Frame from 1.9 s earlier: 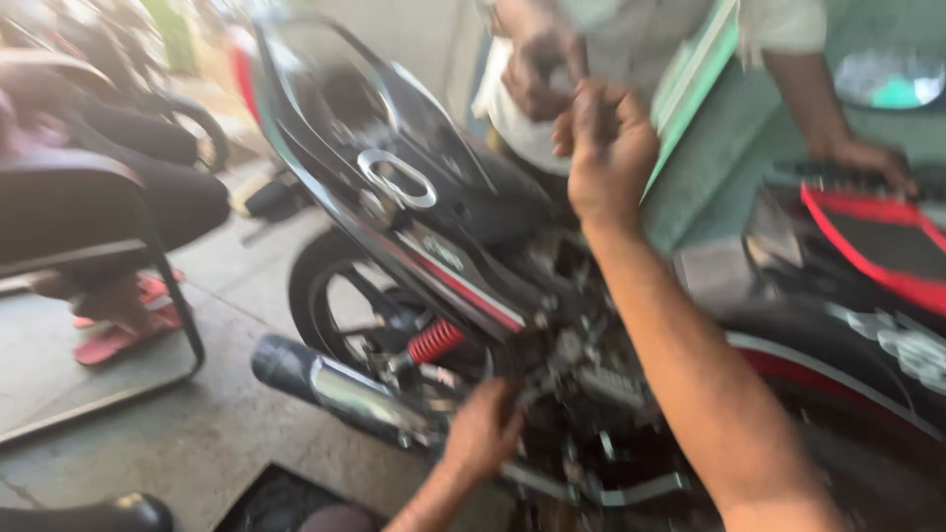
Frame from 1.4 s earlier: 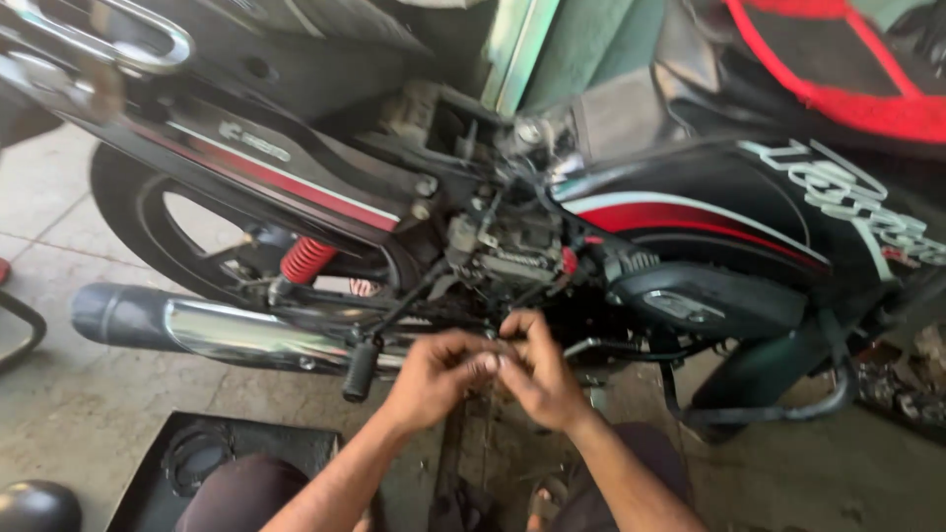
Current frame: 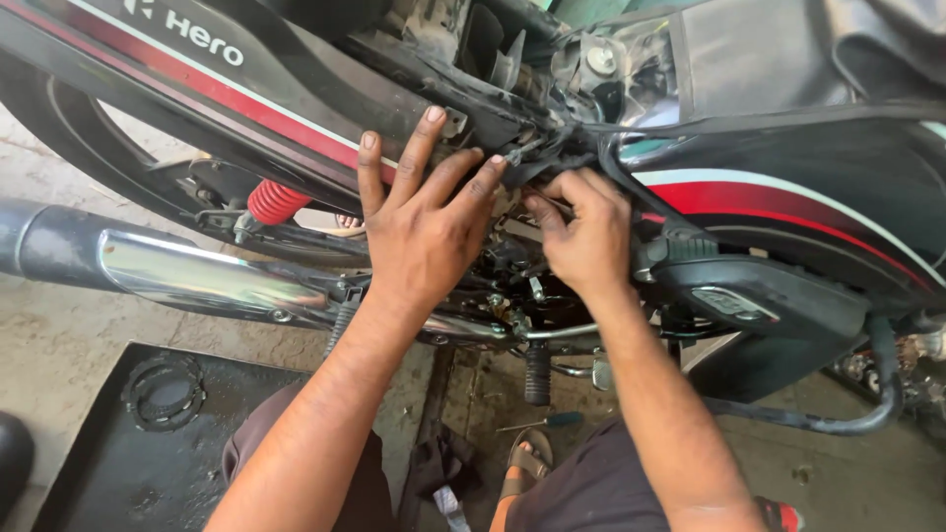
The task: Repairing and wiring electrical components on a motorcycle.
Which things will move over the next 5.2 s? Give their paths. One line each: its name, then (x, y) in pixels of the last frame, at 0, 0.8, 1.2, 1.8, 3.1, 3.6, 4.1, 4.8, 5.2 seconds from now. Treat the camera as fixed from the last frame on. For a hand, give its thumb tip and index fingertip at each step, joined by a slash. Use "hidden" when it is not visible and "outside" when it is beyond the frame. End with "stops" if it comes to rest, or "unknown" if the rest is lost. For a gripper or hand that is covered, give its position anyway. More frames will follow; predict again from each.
left hand: (491, 189)/(499, 159) (483, 212)/(484, 182) (531, 228)/(528, 180) (513, 229)/(500, 191) unknown
right hand: (529, 199)/(546, 197) (520, 212)/(534, 212) (530, 182)/(534, 181) (535, 166)/(544, 168) unknown

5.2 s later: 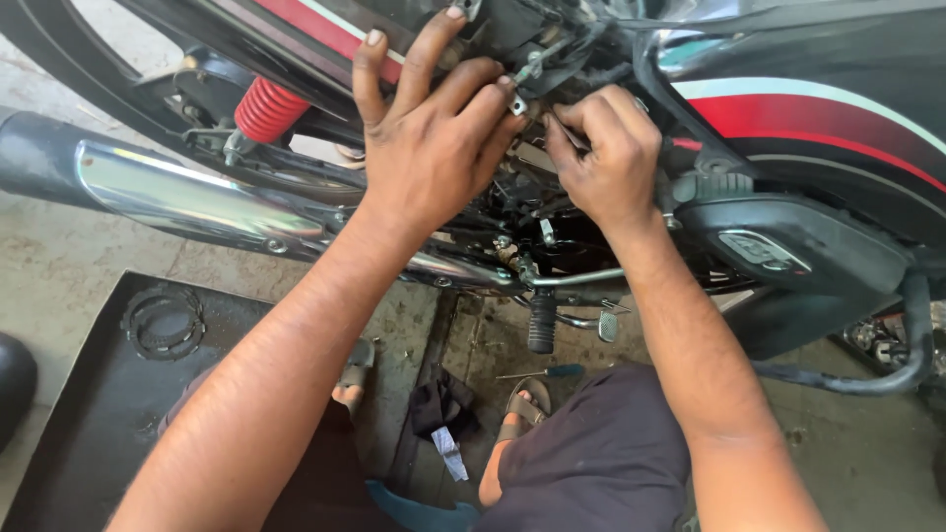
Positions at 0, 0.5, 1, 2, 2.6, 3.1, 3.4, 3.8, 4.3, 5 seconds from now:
small maroon sandpaper piece: (566, 133) (568, 136) (576, 135) (570, 136) (577, 151) (615, 201) (614, 225) (585, 207) (573, 143) (570, 138)
left hand: (501, 115)/(494, 94) (506, 120)/(498, 100) (503, 121)/(496, 99) (503, 123)/(496, 103) (518, 152)/(527, 116) (580, 209)/(579, 218) (572, 221)/(561, 242) (564, 226)/(553, 205) (530, 129)/(542, 118) (522, 128)/(537, 105)
right hand: (553, 116)/(567, 119) (551, 123)/(570, 127) (560, 123)/(578, 127) (553, 122)/(575, 129) (583, 153)/(585, 147) (611, 201)/(644, 191) (617, 222)/(643, 218) (586, 220)/(598, 209) (568, 143)/(578, 133) (567, 134)/(579, 138)

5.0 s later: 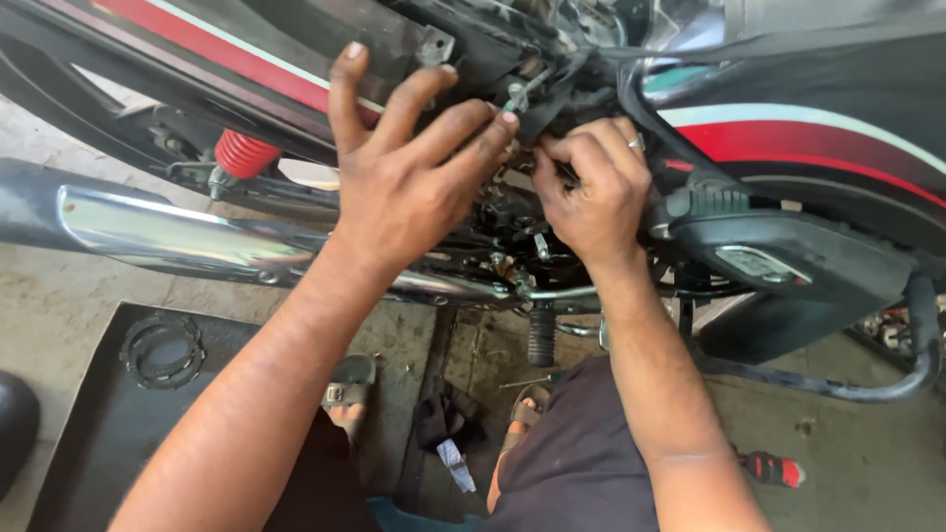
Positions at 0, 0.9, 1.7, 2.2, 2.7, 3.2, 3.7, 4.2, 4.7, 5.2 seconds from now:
small maroon sandpaper piece: (544, 152) (553, 162) (565, 238) (574, 220) (525, 133) (533, 149) (524, 162) (531, 158) (525, 156) (534, 143)
black battery cable with metal terminal: (529, 86) (529, 86) (516, 106) (508, 135) (506, 125) (513, 107) (506, 99) (514, 110) (515, 121) (516, 105)
left hand: (488, 149)/(501, 126) (495, 155)/(505, 131) (524, 129)/(488, 148) (498, 137)/(505, 166) (499, 149)/(513, 165) (508, 140)/(524, 153) (509, 128)/(529, 159) (512, 135)/(543, 147) (510, 146)/(538, 147) (506, 153)/(539, 150)
right hand: (540, 148)/(552, 152) (555, 146)/(567, 155) (561, 240)/(577, 219) (547, 227)/(560, 195) (507, 169)/(532, 123) (531, 170)/(544, 144) (530, 179)/(535, 165) (537, 171)/(544, 169) (527, 165)/(540, 154) (531, 160)/(528, 173)

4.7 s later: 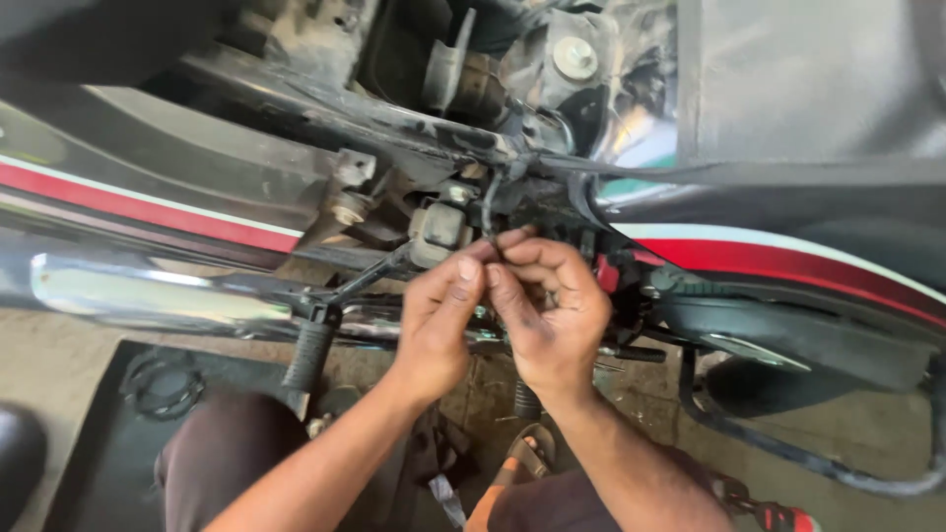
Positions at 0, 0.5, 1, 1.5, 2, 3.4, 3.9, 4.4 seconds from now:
small maroon sandpaper piece: (495, 262) (496, 265) (481, 282) hidden hidden (522, 330) (583, 367) (504, 337)
black battery cable with metal terminal: (489, 207) (476, 220) (474, 231) (500, 237) (521, 241) (513, 263) (491, 289) (484, 280)
left hand: (473, 264)/(512, 243) (462, 284)/(508, 259) (457, 286)/(524, 260) (515, 305)/(547, 290) (509, 288)/(551, 272) (495, 333)/(553, 296) (472, 334)/(539, 300) (469, 332)/(532, 292)
right hand: (498, 274)/(513, 255) (494, 287)/(495, 293) (488, 289)/(497, 301) (520, 320)/(536, 322) (540, 298)/(538, 297) (521, 347)/(534, 363) (565, 361)/(576, 343) (502, 369)/(513, 348)

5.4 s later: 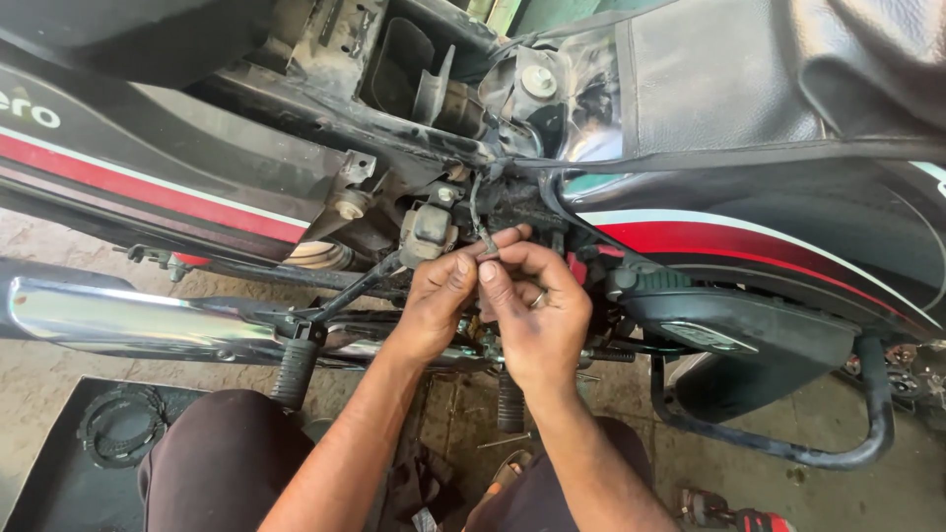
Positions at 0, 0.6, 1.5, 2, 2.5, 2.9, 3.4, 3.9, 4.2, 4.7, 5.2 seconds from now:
small maroon sandpaper piece: (488, 257) (476, 252) (482, 261) (485, 249) (481, 251) (483, 271) (482, 301) (484, 285) (481, 286) (473, 240) (476, 271)
left hand: (465, 257)/(512, 239) (461, 259)/(504, 244) (458, 264)/(503, 266) (464, 263)/(507, 249) (464, 266)/(506, 251) (464, 266)/(507, 248) (462, 264)/(509, 252) (468, 260)/(493, 277) (466, 254)/(498, 269) (460, 258)/(499, 261) (459, 262)/(501, 259)
right hand: (489, 271)/(498, 257) (484, 261)/(491, 255) (486, 266)/(494, 260) (486, 259)/(498, 277) (484, 260)/(498, 272) (484, 266)/(498, 271) (485, 268)/(495, 280) (487, 256)/(498, 275) (484, 260)/(493, 278) (479, 250)/(486, 248) (476, 283)/(476, 264)

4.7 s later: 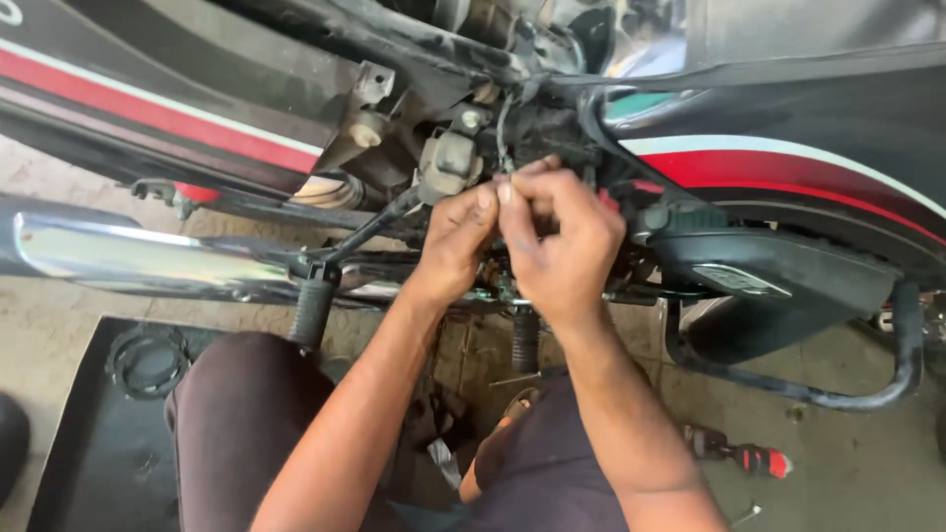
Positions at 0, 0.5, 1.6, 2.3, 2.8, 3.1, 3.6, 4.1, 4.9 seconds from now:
small maroon sandpaper piece: (503, 180) (504, 216) (506, 192) (513, 205) (494, 199) (498, 192) (512, 190) (503, 198) hidden
black battery cable with metal terminal: (501, 133) (497, 152) (502, 135) (482, 149) (489, 147) (490, 138) (495, 151) stops
left hand: (486, 202)/(526, 208) (485, 206)/(530, 204) (486, 206)/(536, 187) (473, 193)/(513, 172) (476, 199)/(534, 172) (481, 201)/(536, 168) (480, 199)/(541, 178) (475, 190)/(542, 178) (505, 224)/(531, 217)
right hand: (508, 193)/(516, 190) (503, 229)/(504, 207) (513, 211)/(510, 197) (520, 212)/(539, 185) (503, 212)/(507, 202) (505, 207)/(512, 207) (519, 199)/(528, 195) (507, 203)/(512, 195) (514, 213)/(517, 202)

